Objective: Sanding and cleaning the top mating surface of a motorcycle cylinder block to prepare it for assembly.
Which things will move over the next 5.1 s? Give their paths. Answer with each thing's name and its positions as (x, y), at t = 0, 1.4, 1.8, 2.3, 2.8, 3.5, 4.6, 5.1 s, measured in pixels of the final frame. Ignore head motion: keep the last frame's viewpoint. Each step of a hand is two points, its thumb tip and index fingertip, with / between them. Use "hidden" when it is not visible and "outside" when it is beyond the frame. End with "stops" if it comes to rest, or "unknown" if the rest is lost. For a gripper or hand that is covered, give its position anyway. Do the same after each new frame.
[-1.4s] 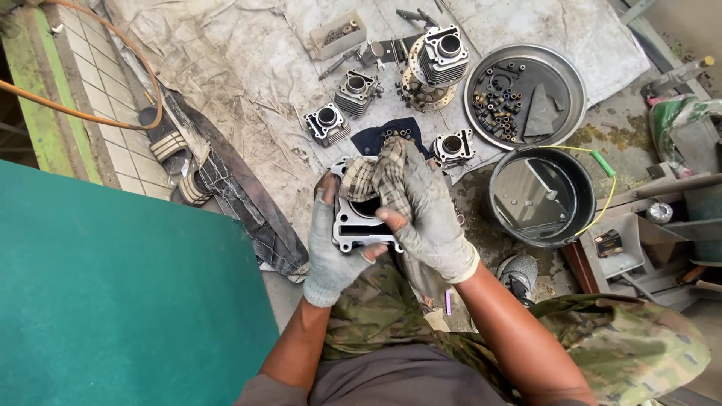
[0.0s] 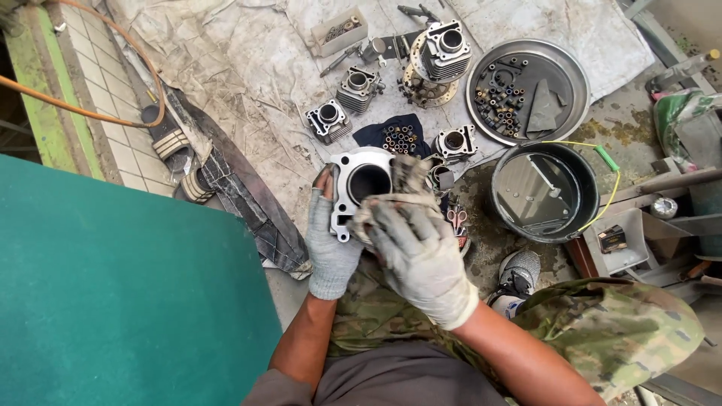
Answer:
silver motorcycle cylinder block: (363, 194) (357, 198) (355, 201) (348, 206) (375, 206) (383, 199) (385, 204) (377, 203)
checkered rag: (397, 205) (384, 223) (379, 193) (371, 206) (460, 215) (418, 280) (405, 235) (392, 213)
left hand: (367, 221)/(322, 175) (323, 167)/(309, 152) (332, 172)/(323, 168) (325, 176)/(315, 164) (365, 177)/(353, 159) (376, 184)/(361, 168) (350, 177)/(356, 155) (338, 185)/(356, 155)
right hand: (383, 252)/(374, 226) (387, 249)/(384, 233) (382, 202)/(368, 163) (370, 202)/(366, 178) (395, 250)/(399, 212) (395, 228)/(388, 219) (431, 215)/(437, 187) (409, 246)/(410, 220)

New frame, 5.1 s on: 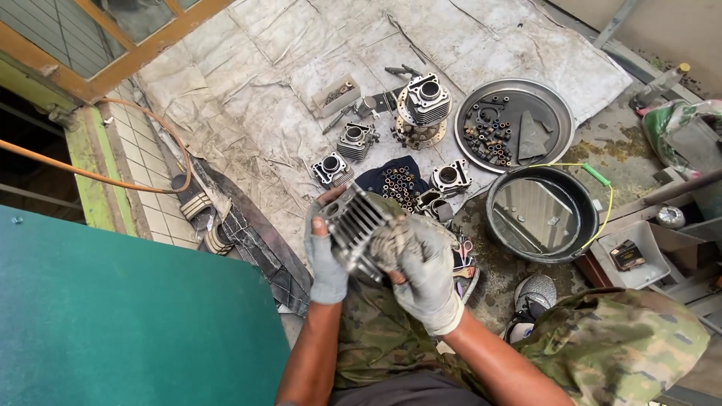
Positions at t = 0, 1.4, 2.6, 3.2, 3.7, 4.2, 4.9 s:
silver motorcycle cylinder block: (359, 229) (339, 240) (331, 244) (323, 261) (329, 265) (360, 264) (408, 284)
checkered rag: (390, 244) (374, 274) (431, 296) stops
small piece of sandpaper: (437, 209) (437, 209) (446, 209) (445, 211) (456, 214) (512, 218) (466, 260)
left hand: (320, 216)/(338, 190) (327, 232)/(304, 206) (317, 224)/(303, 212) (304, 240)/(290, 231) (312, 247)/(300, 230) (341, 240)/(336, 226) (391, 266)/(381, 246)
right hand: (389, 265)/(388, 242) (329, 315)/(330, 308) (438, 216)/(454, 210) (446, 216)/(446, 213) (448, 214)/(448, 208) (510, 221)/(500, 215) (462, 257)/(461, 248)

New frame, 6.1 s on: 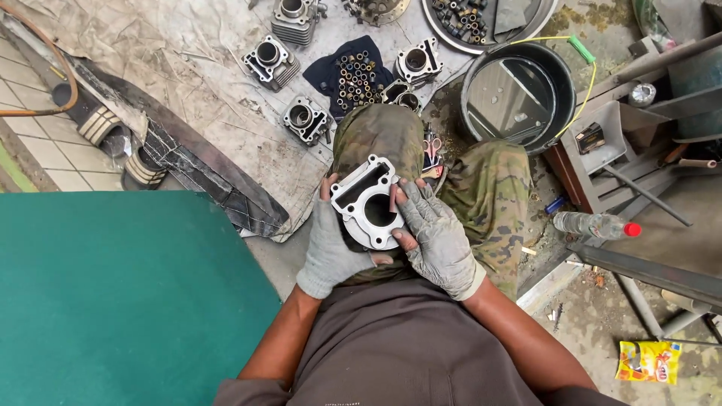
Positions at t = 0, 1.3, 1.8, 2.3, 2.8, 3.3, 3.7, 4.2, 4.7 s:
silver motorcycle cylinder block: (370, 205) (383, 211) (383, 219) (370, 223) (370, 221) (369, 219) (368, 215) (367, 208) (366, 209)
small piece of sandpaper: (394, 197) (407, 202) (406, 204) (376, 237) (406, 211) (400, 218) (386, 238) (391, 218) (393, 229)
left hand: (383, 227)/(334, 174) (367, 240)/(338, 187) (375, 201)/(368, 181) (349, 212)/(341, 198) (345, 213)/(339, 200) (342, 212)/(334, 202) (342, 204)/(333, 196) (381, 265)/(318, 187) (387, 253)/(321, 189)
right hand: (394, 232)/(395, 190) (398, 252)/(403, 195) (399, 247)/(405, 198) (380, 274)/(378, 224) (392, 260)/(400, 209) (390, 271)/(392, 223) (386, 266)/(384, 224) (418, 249)/(390, 213) (418, 256)/(389, 219)

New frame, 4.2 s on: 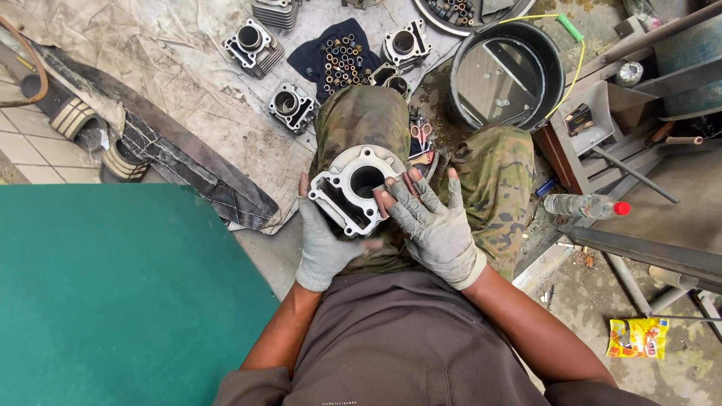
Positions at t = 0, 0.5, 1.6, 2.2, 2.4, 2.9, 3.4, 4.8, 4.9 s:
silver motorcycle cylinder block: (357, 192) (356, 193) (358, 189) (358, 186) (363, 192) (373, 199) (366, 197) stops
small piece of sandpaper: (381, 202) (384, 213) (396, 208) (394, 189) (377, 216) (369, 219) (387, 201) (384, 217) (383, 210)
left hand: (373, 249)/(305, 171) (379, 237)/(309, 173) (381, 230)/(308, 170) (381, 228)/(309, 172) (384, 229)/(312, 171) (384, 231)/(315, 173) (386, 232)/(320, 174) stops
right hand: (411, 233)/(380, 196) (410, 240)/(379, 202) (414, 222)/(389, 199) (393, 221)/(387, 179) (379, 242)/(376, 193) (364, 265)/(367, 209) (381, 251)/(377, 199) stops

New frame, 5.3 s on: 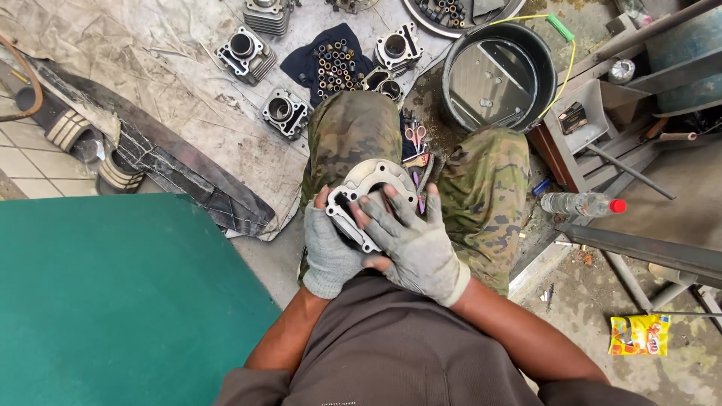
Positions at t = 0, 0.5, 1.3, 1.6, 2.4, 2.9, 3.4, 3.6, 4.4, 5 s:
silver motorcycle cylinder block: (368, 205) (371, 207) (363, 207) (363, 205) (347, 195) (346, 198) (348, 199) (344, 198) (354, 205) (355, 202)
small piece of sandpaper: (360, 213) (374, 206) (399, 193) (401, 185) (386, 202) (382, 216) (383, 230) (406, 187) (397, 203) (390, 180)
left hand: (376, 240)/(318, 188) (387, 241)/(338, 194) (381, 241)/(320, 192) (381, 238)/(317, 187) (371, 239)/(303, 181) (370, 240)/(305, 181) (372, 241)/(308, 183) (372, 239)/(306, 182) (381, 232)/(315, 186) (376, 232)/(309, 188)
right hand: (361, 267)/(356, 212) (364, 261)/(357, 214) (389, 249)/(387, 195) (390, 235)/(389, 184) (386, 238)/(378, 194) (379, 250)/(377, 208) (387, 239)/(374, 219) (396, 216)/(384, 192) (391, 239)/(394, 201) (379, 236)/(383, 183)

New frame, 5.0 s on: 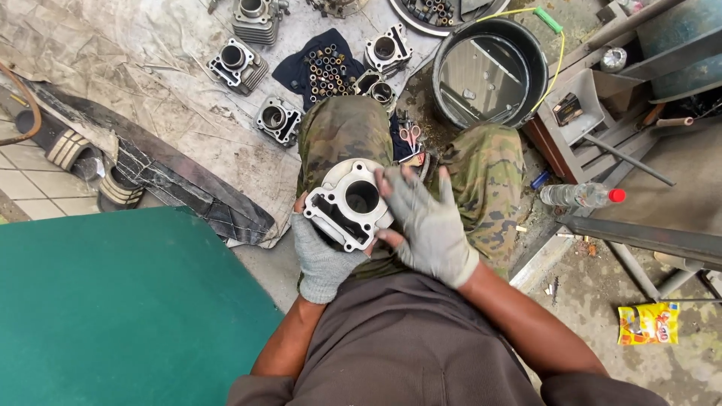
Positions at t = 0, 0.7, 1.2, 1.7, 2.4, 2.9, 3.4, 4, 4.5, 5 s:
silver motorcycle cylinder block: (350, 205) (352, 205) (353, 203) (348, 205) (353, 206) (350, 204) (350, 208) (351, 207) (347, 207) (363, 214)
small piece of sandpaper: (382, 183) (373, 204) (386, 188) (374, 209) (382, 202) (384, 196) (379, 215) (379, 193) (381, 190) (381, 165)
right hand: (375, 238)/(375, 186) (376, 251)/(370, 203) (386, 238)/(376, 196) (377, 256)/(367, 213) (382, 252)/(374, 206) (381, 247)/(371, 204) (380, 262)/(369, 217) (380, 234)/(375, 189) (381, 235)/(373, 186) (380, 210)/(374, 169)

